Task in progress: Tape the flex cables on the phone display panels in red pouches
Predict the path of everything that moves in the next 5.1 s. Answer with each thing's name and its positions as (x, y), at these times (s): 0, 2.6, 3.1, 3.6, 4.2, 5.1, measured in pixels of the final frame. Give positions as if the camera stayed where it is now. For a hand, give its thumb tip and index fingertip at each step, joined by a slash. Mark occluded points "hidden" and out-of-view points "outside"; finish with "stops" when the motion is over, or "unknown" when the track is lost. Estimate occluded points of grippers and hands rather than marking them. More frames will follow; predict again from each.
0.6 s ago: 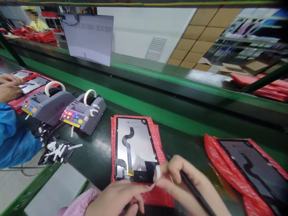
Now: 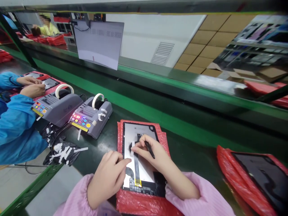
black tweezers: (149, 148) outside outside outside (188, 162) (248, 212)
display panel with flex cable: (265, 180) (265, 180) (240, 213) (168, 165) (141, 145) (137, 153)
red bubble pouch: (238, 177) outside outside hidden outside outside
white tape strip: (133, 148) (138, 152) (138, 152) hidden hidden hidden
white tape strip: hidden (217, 213) (237, 195) (136, 159) (107, 134) (115, 139)
left hand: (123, 166)/(131, 162) outside outside/(245, 188) (189, 193)/(133, 138) (124, 141)/(111, 127) (135, 150)/(117, 133)
right hand: (132, 148)/(145, 148) outside outside outside (171, 155)/(180, 160) (227, 193)/(223, 197)

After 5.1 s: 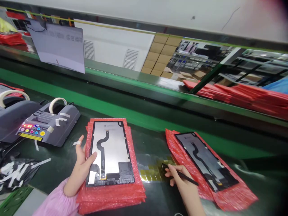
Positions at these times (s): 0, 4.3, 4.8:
white tape strip: (77, 143) (83, 172) (85, 176)
left hand: (96, 149)/(83, 136) (95, 180)/(99, 168) (97, 182)/(104, 175)

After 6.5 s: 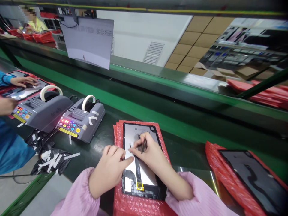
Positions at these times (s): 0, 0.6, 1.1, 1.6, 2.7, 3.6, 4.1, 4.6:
black tweezers: (144, 145) (235, 208) outside outside hidden outside outside (206, 189)
display panel with flex cable: (256, 180) (256, 180) (256, 180) (269, 200) hidden (201, 159) (221, 145) (147, 150)
red bubble pouch: (232, 181) (232, 181) outside outside outside (179, 188) (147, 161) (123, 175)
right hand: (132, 150)/(143, 146) (222, 166)/(227, 172) outside outside unknown

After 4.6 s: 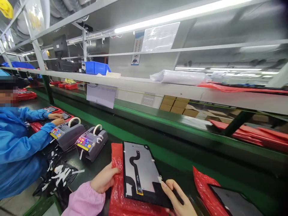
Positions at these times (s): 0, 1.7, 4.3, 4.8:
black tweezers: (177, 196) outside hidden hidden
red bubble pouch: (119, 189) (139, 214) stops
white tape strip: (81, 154) (82, 152) (124, 181) (132, 197)
left hand: (122, 172)/(124, 162) (81, 155)/(83, 160) (123, 200)/(132, 184) (125, 206)/(137, 199)
right hand: (160, 184)/(166, 191) outside unknown

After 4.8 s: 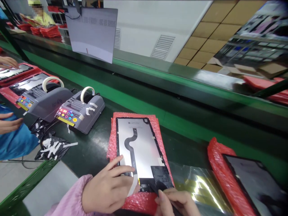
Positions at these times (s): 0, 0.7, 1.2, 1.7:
black tweezers: hidden (155, 146) (138, 138) (140, 126)
white tape strip: (133, 185) (135, 151) (126, 142) (124, 143)
left hand: (123, 192)/(140, 190) (113, 170)/(125, 161) (119, 160)/(127, 154) (117, 159)/(126, 154)

